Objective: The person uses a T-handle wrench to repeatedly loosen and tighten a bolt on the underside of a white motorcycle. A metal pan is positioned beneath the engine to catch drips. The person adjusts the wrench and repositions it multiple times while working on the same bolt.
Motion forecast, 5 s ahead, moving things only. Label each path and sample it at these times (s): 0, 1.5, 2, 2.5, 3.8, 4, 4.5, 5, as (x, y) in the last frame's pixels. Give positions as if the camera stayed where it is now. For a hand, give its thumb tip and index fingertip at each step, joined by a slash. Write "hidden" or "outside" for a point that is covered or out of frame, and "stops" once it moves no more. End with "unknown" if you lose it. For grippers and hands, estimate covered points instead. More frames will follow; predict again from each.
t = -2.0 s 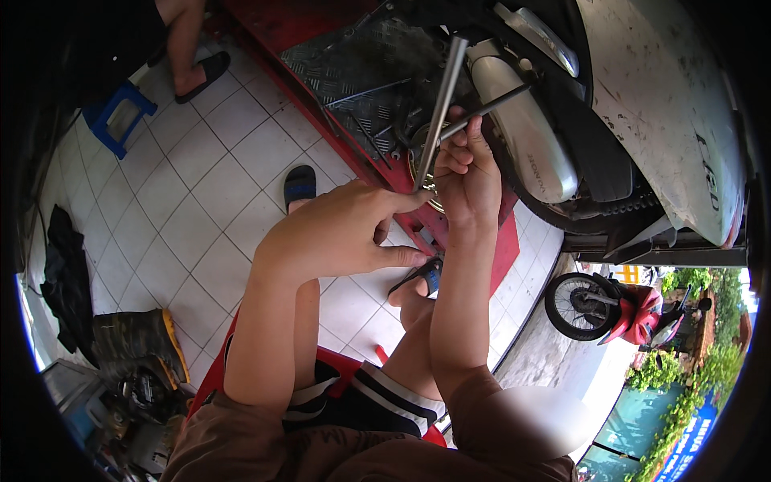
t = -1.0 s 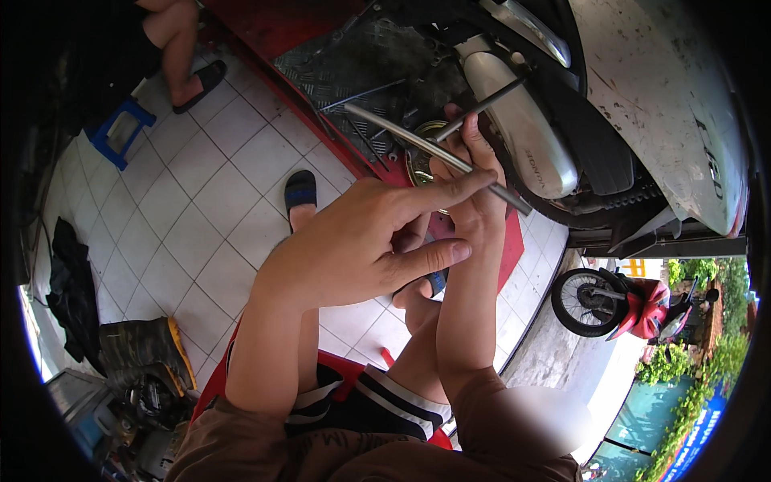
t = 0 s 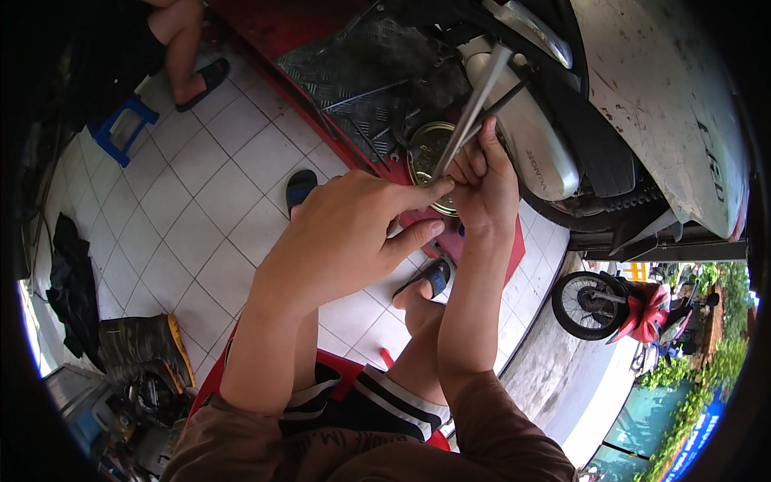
steel T-handle wrench: (472, 128) (473, 122) (468, 136) (392, 176) (463, 199) (457, 196) (446, 178) (445, 175)
left hand: (424, 233)/(443, 164) (420, 179)/(444, 127) (441, 161)/(439, 188) (407, 239)/(393, 248) (426, 155)/(428, 154) (401, 135)/(402, 136) (391, 102)/(388, 104) (398, 102)/(397, 105)
right hand: (497, 119)/(462, 111) (489, 122)/(458, 123) (494, 123)/(468, 123) (394, 212)/(394, 222) (486, 229)/(489, 239) (478, 227)/(483, 237) (463, 206)/(472, 223) (460, 205)/(465, 221)

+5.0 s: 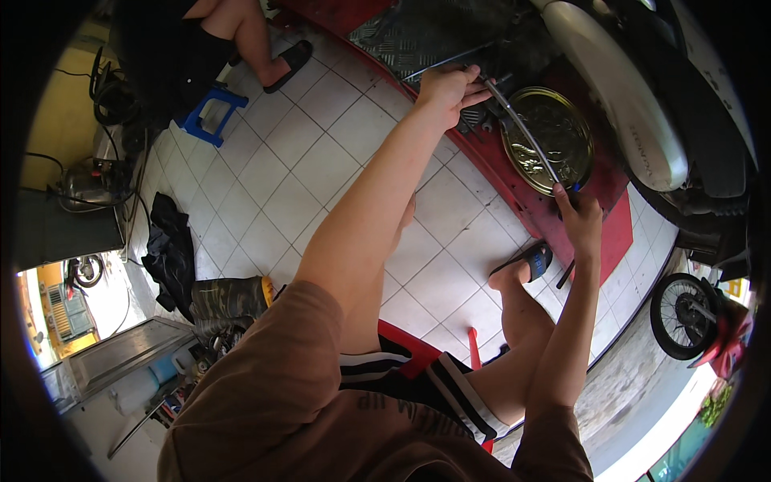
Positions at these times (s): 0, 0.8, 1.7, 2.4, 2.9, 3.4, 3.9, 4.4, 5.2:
steel T-handle wrench: (537, 149) (519, 150) (512, 177) (533, 121) (518, 91) (497, 94) (496, 92) (472, 76) (483, 45)
left hand: (474, 66)/(476, 69) (470, 59)/(473, 59) (511, 101)/(492, 75) (571, 35)/(556, 3) (568, 16)/outside (562, 7)/outside (567, 6)/outside (375, 51)/(424, 57) (420, 193)/(435, 117)
right hand: (556, 185)/(562, 203) (528, 192)/(527, 195) (501, 217)/(505, 217) (542, 140)/(522, 158) (530, 100)/(507, 118) (512, 94)/(487, 112) (473, 135)/(462, 144) (454, 85)/(442, 111) (474, 52)/(461, 58)

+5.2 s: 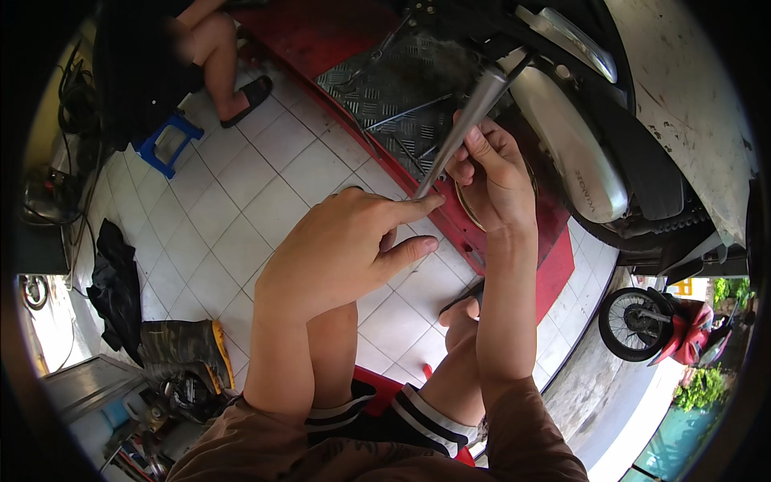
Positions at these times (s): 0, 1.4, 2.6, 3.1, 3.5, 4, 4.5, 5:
steel T-handle wrench: (476, 117) (475, 138) (475, 137) (490, 135) (481, 139) (483, 138) (473, 130) (443, 108)
left hand: (412, 241)/(427, 175) (463, 255)/(454, 175) (485, 256)/(470, 171) (478, 244)/(469, 169) (473, 243)/(460, 171) (479, 205)/(449, 127) (422, 148)/(407, 100) (433, 121)/(431, 113)
right hand: (468, 122)/(453, 124) (487, 123)/(459, 121) (496, 128)/(466, 119) (503, 127)/(473, 118) (495, 125)/(467, 118) (499, 126)/(469, 121) (507, 123)/(468, 110) (499, 125)/(449, 97)

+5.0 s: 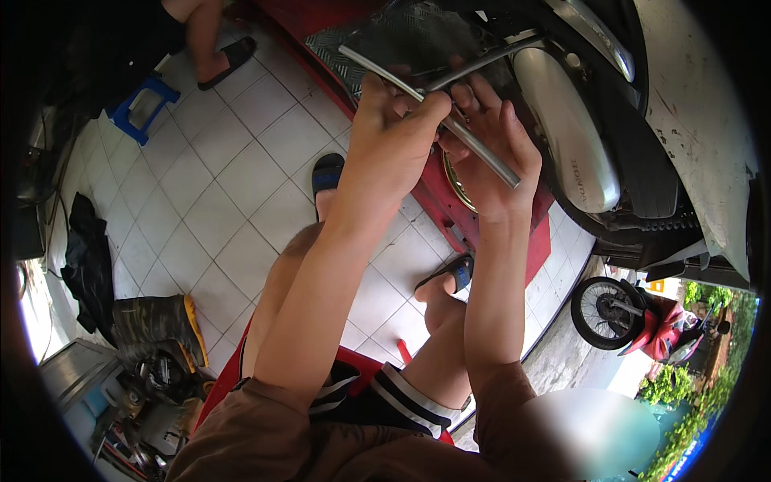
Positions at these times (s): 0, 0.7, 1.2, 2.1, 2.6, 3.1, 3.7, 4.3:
steel T-handle wrench: (455, 76) (467, 129) (443, 135) (492, 231) (490, 248) (513, 245) (540, 271) (545, 267)
blue-handled screwdriver: hidden (513, 219) (513, 219) (513, 219) (513, 219) (513, 219) (539, 189) (492, 126)
left hand: (446, 88)/(441, 79) (415, 164)/(407, 144) (380, 165)/(363, 144) (501, 254)/(499, 247) (507, 215)/(498, 226) (499, 213)/(501, 204) (509, 162)/(508, 159) (452, 97)/(452, 96)
right hand: (518, 102)/(459, 66) (437, 191)/(422, 150) (467, 233)/(455, 225) (477, 243)/(488, 229) (494, 240)/(500, 236) (517, 237)/(518, 240) (539, 264)/(535, 268) (540, 252)/(533, 260)

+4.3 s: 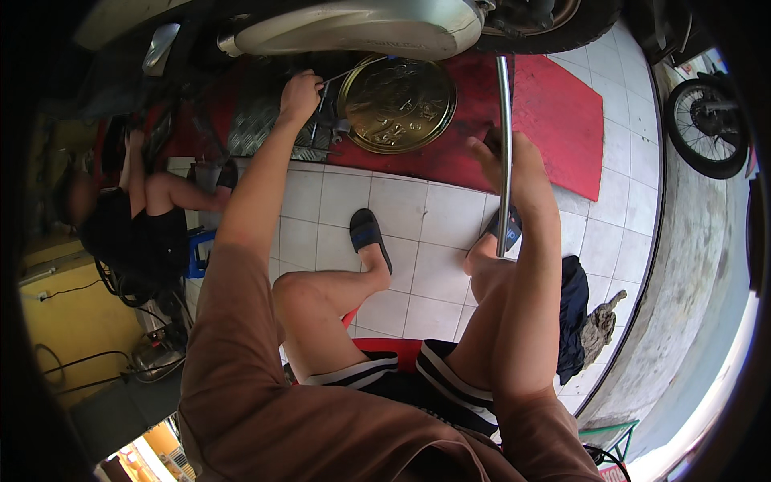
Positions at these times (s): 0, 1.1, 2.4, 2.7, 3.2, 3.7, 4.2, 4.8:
steel T-handle wrench: (506, 151) (528, 129) (376, 115) (405, 84) (376, 118) (385, 121) (351, 155) (329, 181)
blue-handled screwdriver: (367, 65) hidden (386, 57) stops
left hand: (320, 84)/(322, 82) (435, 126)/(435, 114) (288, 102)/(292, 104) (279, 103)/(287, 103) (286, 100)/(293, 101) (292, 104)/(295, 99) (274, 105)/(269, 106) (278, 105)/(264, 88)
right hand: (472, 143)/(488, 153) (514, 119)/(510, 115) (506, 87)/(518, 151) (495, 91)/(515, 154) (501, 99)/(516, 158) (494, 101)/(507, 156) (412, 189)/(439, 206) (347, 228)/(359, 234)

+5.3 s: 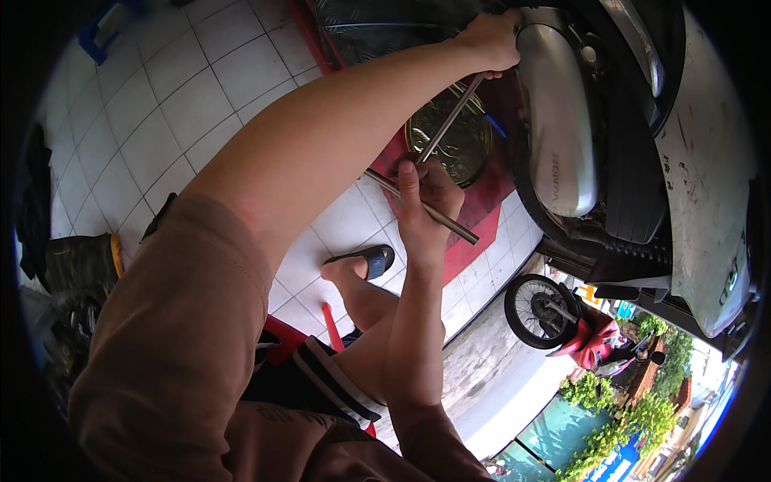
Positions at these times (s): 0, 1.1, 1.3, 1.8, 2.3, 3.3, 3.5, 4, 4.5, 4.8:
steel T-handle wrench: (443, 130) (442, 61) (452, 38) (445, 32) (447, 34) (441, 37) (433, 41) (433, 40) (444, 42) (449, 44)
left hand: (506, 52)/(514, 28) (321, 60)/(333, 84) (319, 7)/(321, 35) (358, 59)/(366, 53) (359, 98)/(363, 28) (369, 125)/(373, 67) (349, 148)/(359, 86) (350, 115)/(353, 62) (369, 148)/(365, 90) (379, 136)/(372, 76)
right hand: (400, 164)/(399, 180) (349, 104)/(375, 89) (383, 154)/(429, 48) (385, 59)/(359, 62) (448, 64)/(393, 35) (481, 71)/(396, 41) (491, 75)/(402, 38) (488, 76)/(400, 43) (493, 78)/(414, 58) (500, 81)/(410, 42)

